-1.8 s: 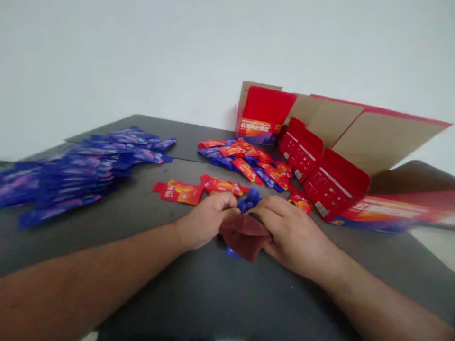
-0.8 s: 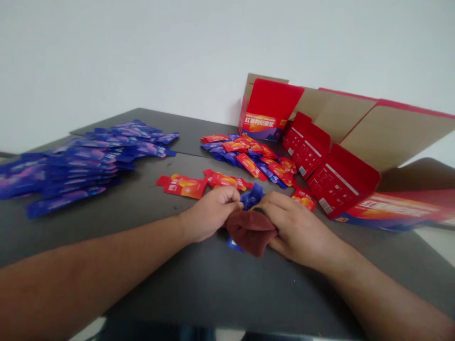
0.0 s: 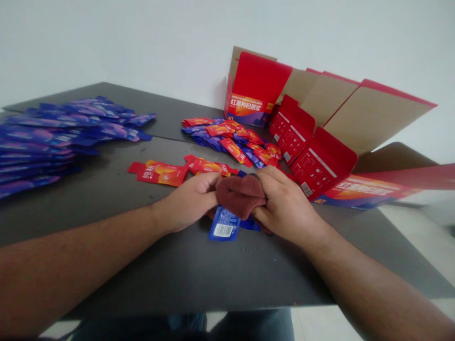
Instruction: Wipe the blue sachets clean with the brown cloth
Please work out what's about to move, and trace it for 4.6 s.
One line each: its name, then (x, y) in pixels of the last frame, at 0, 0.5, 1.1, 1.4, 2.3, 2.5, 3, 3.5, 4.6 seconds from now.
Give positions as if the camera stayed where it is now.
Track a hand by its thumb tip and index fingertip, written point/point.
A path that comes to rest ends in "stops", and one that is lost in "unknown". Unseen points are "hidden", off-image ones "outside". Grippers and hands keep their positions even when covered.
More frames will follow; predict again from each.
brown cloth: (241, 195) (245, 188) (238, 203) (236, 204) (223, 234) (227, 219) (223, 239) (234, 208) (239, 198)
blue sachet: (227, 220) (228, 220) (224, 223) (224, 224) (228, 192) (230, 187) (227, 193) (230, 182) (221, 207)
left hand: (236, 199)/(230, 195) (232, 200)/(227, 199) (233, 202)/(225, 197) (234, 197)/(221, 195) (228, 188)/(216, 190) (228, 186)/(215, 189) (228, 184)/(215, 188) (226, 184)/(215, 187) (225, 182)/(213, 184)
right hand: (252, 194)/(254, 194) (255, 191)/(257, 187) (250, 201)/(252, 202) (248, 203)/(247, 201) (231, 223)/(226, 213) (235, 215)/(230, 207) (233, 226)/(227, 217) (242, 207)/(238, 200) (248, 200)/(247, 198)

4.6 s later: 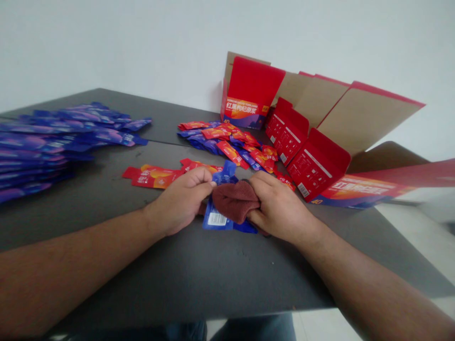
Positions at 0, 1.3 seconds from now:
brown cloth: (235, 201) (240, 191)
left hand: (220, 185)/(208, 188) (227, 197)/(218, 197)
right hand: (244, 203)/(242, 201) (251, 197)/(251, 194)

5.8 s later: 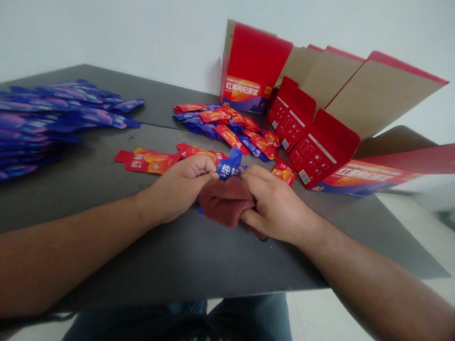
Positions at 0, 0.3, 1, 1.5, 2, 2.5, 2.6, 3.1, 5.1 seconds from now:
brown cloth: (227, 200) (233, 188) (230, 194) (226, 207) (225, 213) (229, 203) (229, 200) (227, 202) (242, 176)
blue sachet: (227, 171) (215, 206) (225, 163) (222, 170) (218, 172) (218, 179) (220, 168) (218, 169) hidden
left hand: (222, 179)/(213, 180) (226, 178)/(215, 177) (219, 169)/(209, 171) (218, 167)/(207, 170) (217, 165)/(204, 166) stops
right hand: (244, 197)/(246, 198) (245, 193)/(244, 193) (238, 197)/(231, 188) (237, 202)/(231, 195) (237, 204)/(233, 201) unknown

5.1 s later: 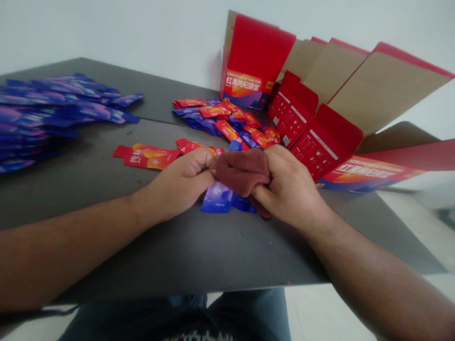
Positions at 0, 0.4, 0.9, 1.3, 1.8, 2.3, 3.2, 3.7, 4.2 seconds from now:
brown cloth: (242, 172) (257, 158) (252, 162) (252, 162) (238, 178) (238, 182) (221, 218) (238, 188) (236, 191)
blue sachet: hidden (222, 192) (220, 192) (220, 192) (217, 198) (219, 189) (223, 173) (221, 165) (216, 169)
right hand: (254, 180)/(258, 177) (256, 168)/(260, 163) (253, 173)/(251, 162) (253, 173)/(251, 162) (251, 185)/(251, 181) (248, 189)/(250, 187) (235, 203)/(230, 197) (246, 190)/(243, 188) (245, 194)/(248, 195)

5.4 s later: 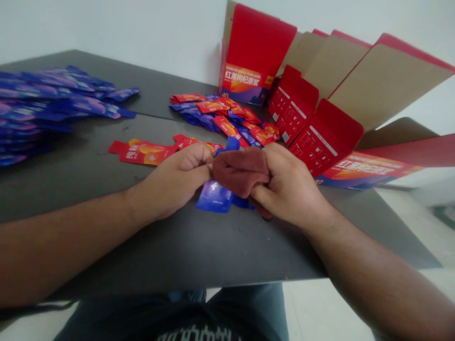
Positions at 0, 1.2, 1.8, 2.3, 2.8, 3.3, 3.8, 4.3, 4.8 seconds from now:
brown cloth: (241, 171) (255, 156) (247, 162) (235, 182) (239, 176) (220, 208) (219, 218) (232, 195) (237, 181)
blue sachet: (216, 192) (221, 189) (218, 189) (213, 198) (215, 196) (221, 168) (217, 170) (214, 166) (214, 167)
left hand: (221, 170)/(210, 170) (220, 177)/(210, 180) (219, 172)/(210, 177) (219, 172)/(210, 175) (219, 173)/(211, 174) (214, 165)/(206, 169) (214, 162)/(203, 164) (216, 160)/(202, 158) (215, 160)/(203, 159)
right hand: (248, 185)/(250, 183) (251, 168)/(246, 153) (250, 178)/(248, 170) (249, 186)/(251, 182) (248, 187)/(247, 181) (233, 202)/(229, 197) (230, 205)/(225, 199) (242, 193)/(244, 193) (246, 191)/(250, 190)

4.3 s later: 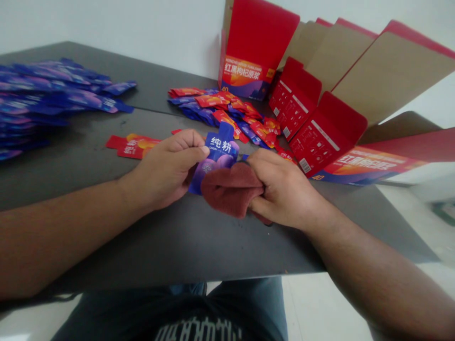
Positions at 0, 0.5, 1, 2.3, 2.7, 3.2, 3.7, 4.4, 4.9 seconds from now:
brown cloth: (232, 189) (238, 176) (227, 189) (243, 166) (262, 145) (221, 214) (248, 162) (227, 199) hidden
blue sachet: (214, 161) (214, 162) (224, 157) hidden (223, 183) (218, 168) (218, 187) (221, 165) (220, 170)
left hand: (216, 154)/(201, 152) (215, 155)/(202, 153) (217, 164)/(208, 165) unknown
right hand: (243, 188)/(245, 188) (247, 186)/(250, 184) (237, 187)/(235, 183) (254, 178)/(254, 174) (257, 156)/(255, 143) (234, 203)/(229, 200) (254, 173)/(256, 168) (241, 195)/(241, 197) unknown

